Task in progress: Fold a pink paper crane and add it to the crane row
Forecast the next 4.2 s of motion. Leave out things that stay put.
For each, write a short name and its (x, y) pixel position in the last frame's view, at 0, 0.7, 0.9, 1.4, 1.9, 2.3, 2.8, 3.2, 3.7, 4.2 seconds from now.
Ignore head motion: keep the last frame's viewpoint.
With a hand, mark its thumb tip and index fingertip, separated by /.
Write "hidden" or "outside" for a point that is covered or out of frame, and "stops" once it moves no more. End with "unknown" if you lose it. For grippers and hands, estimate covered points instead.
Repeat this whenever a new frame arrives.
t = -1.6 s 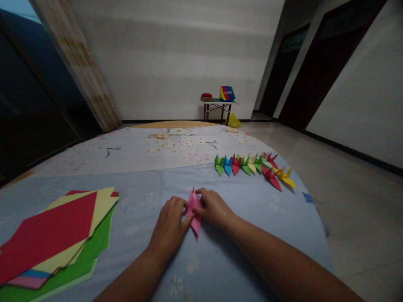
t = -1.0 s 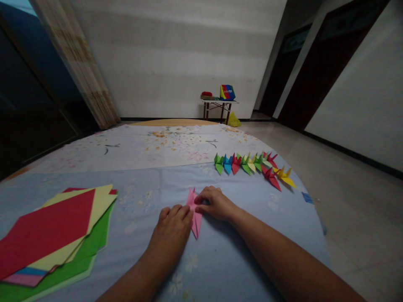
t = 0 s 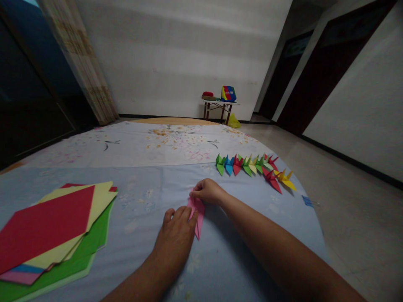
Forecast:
right hand: (191, 194)/(194, 197) (198, 188)/(196, 189) (195, 190)/(194, 191) (194, 190)/(193, 192) (193, 190)/(191, 191) (193, 191)/(192, 192) (193, 192)/(193, 191) (197, 201)/(199, 194) (194, 202)/(197, 194) (197, 206)/(193, 199)

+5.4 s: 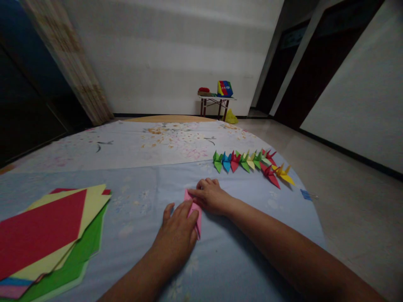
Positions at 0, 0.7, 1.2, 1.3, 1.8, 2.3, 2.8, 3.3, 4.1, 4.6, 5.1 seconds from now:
left hand: (192, 227)/(200, 213) (192, 226)/(199, 213) (190, 226)/(199, 212) (190, 226)/(199, 214) (191, 226)/(195, 208) (192, 226)/(196, 206) (188, 225)/(196, 204) (189, 226)/(192, 204) stops
right hand: (193, 201)/(187, 192) (194, 197)/(190, 184) (198, 211)/(196, 210) (200, 216)/(197, 214) (204, 230)/(199, 226) (205, 222)/(198, 220) (193, 200)/(190, 195) stops

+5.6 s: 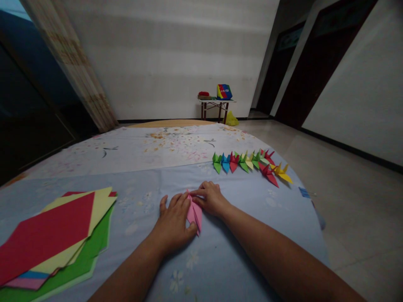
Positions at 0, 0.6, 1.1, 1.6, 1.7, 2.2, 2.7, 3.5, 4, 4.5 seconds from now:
pink origami paper: (195, 213) (194, 211) (194, 212) (193, 212) (193, 212) (191, 212) (194, 211) (190, 215) (188, 219) (187, 218)
left hand: (193, 223)/(193, 201) (190, 222)/(190, 202) (192, 223)/(191, 206) (186, 212)/(189, 207) (187, 212)/(190, 208) (186, 213)/(188, 208) (186, 213)/(189, 207) (181, 198)/(180, 193) (178, 196)/(178, 198) (178, 193)/(180, 196)
right hand: (192, 199)/(189, 194) (193, 200)/(191, 193) (193, 200)/(192, 197) (191, 210)/(193, 196) (191, 212)/(190, 204) (196, 232)/(191, 231) (199, 199)/(195, 199) (187, 199)/(189, 200) (184, 206)/(184, 205) (185, 206)/(186, 206)

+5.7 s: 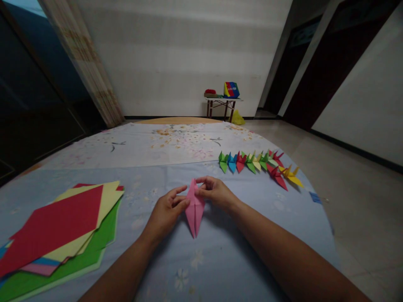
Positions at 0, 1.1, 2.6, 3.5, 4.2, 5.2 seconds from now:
pink origami paper: (195, 207) (196, 200) stops
left hand: (193, 200)/(189, 187) (191, 209)/(198, 205) (195, 207)/(194, 207) (195, 210)/(198, 204) (195, 210)/(196, 204) (194, 209)/(193, 213)
right hand: (194, 192)/(194, 184) (198, 209)/(196, 204) (198, 203)/(201, 198) (198, 209)/(200, 199) (197, 209)/(200, 196) (199, 208)/(202, 210)

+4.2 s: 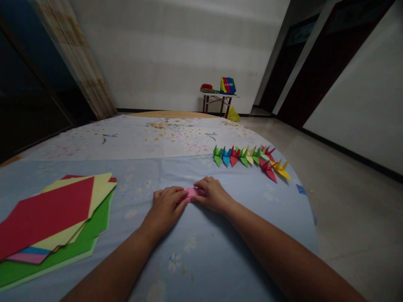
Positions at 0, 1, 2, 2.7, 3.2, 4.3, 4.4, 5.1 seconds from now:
pink origami paper: (192, 194) (189, 194) (190, 195) (192, 195) (190, 194) (190, 192) (194, 193) (189, 201)
left hand: (188, 201)/(190, 196) (187, 200)/(186, 204) (184, 199)/(187, 199) (182, 200)/(186, 198) (181, 201)/(185, 198) (184, 197)/(183, 202) (187, 201)/(188, 198) (188, 210)/(193, 194)
right hand: (190, 200)/(194, 188) (193, 199)/(195, 201) (194, 198)/(195, 197) (205, 194)/(204, 193) (193, 206)/(187, 204) (196, 194)/(198, 191) (196, 193)/(197, 188) (195, 208)/(191, 203)

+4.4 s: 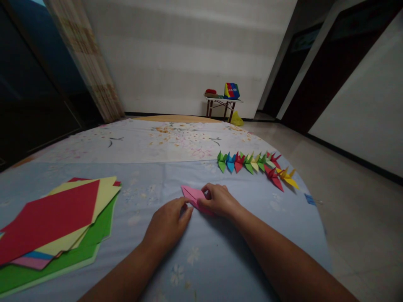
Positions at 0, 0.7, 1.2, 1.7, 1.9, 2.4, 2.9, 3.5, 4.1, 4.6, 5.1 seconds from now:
pink origami paper: (198, 200) (193, 209) (194, 207) stops
left hand: (191, 209)/(192, 205) (191, 218)/(197, 201) (193, 218)/(193, 216) (192, 209)/(193, 211) (192, 208)/(193, 211) (192, 213)/(194, 213) (192, 210)/(192, 215) (190, 209)/(193, 211) (191, 219)/(198, 215) (183, 223)/(196, 216) (189, 219)/(193, 211)
right hand: (200, 200)/(201, 194) (198, 216)/(195, 211) (198, 216)/(195, 213) (197, 206)/(195, 206) (197, 206)/(195, 206) (198, 208)/(198, 209) (199, 206)/(200, 206) (198, 206)/(200, 206) (198, 206)/(201, 205) (207, 202)/(209, 200) (204, 203)/(205, 196)

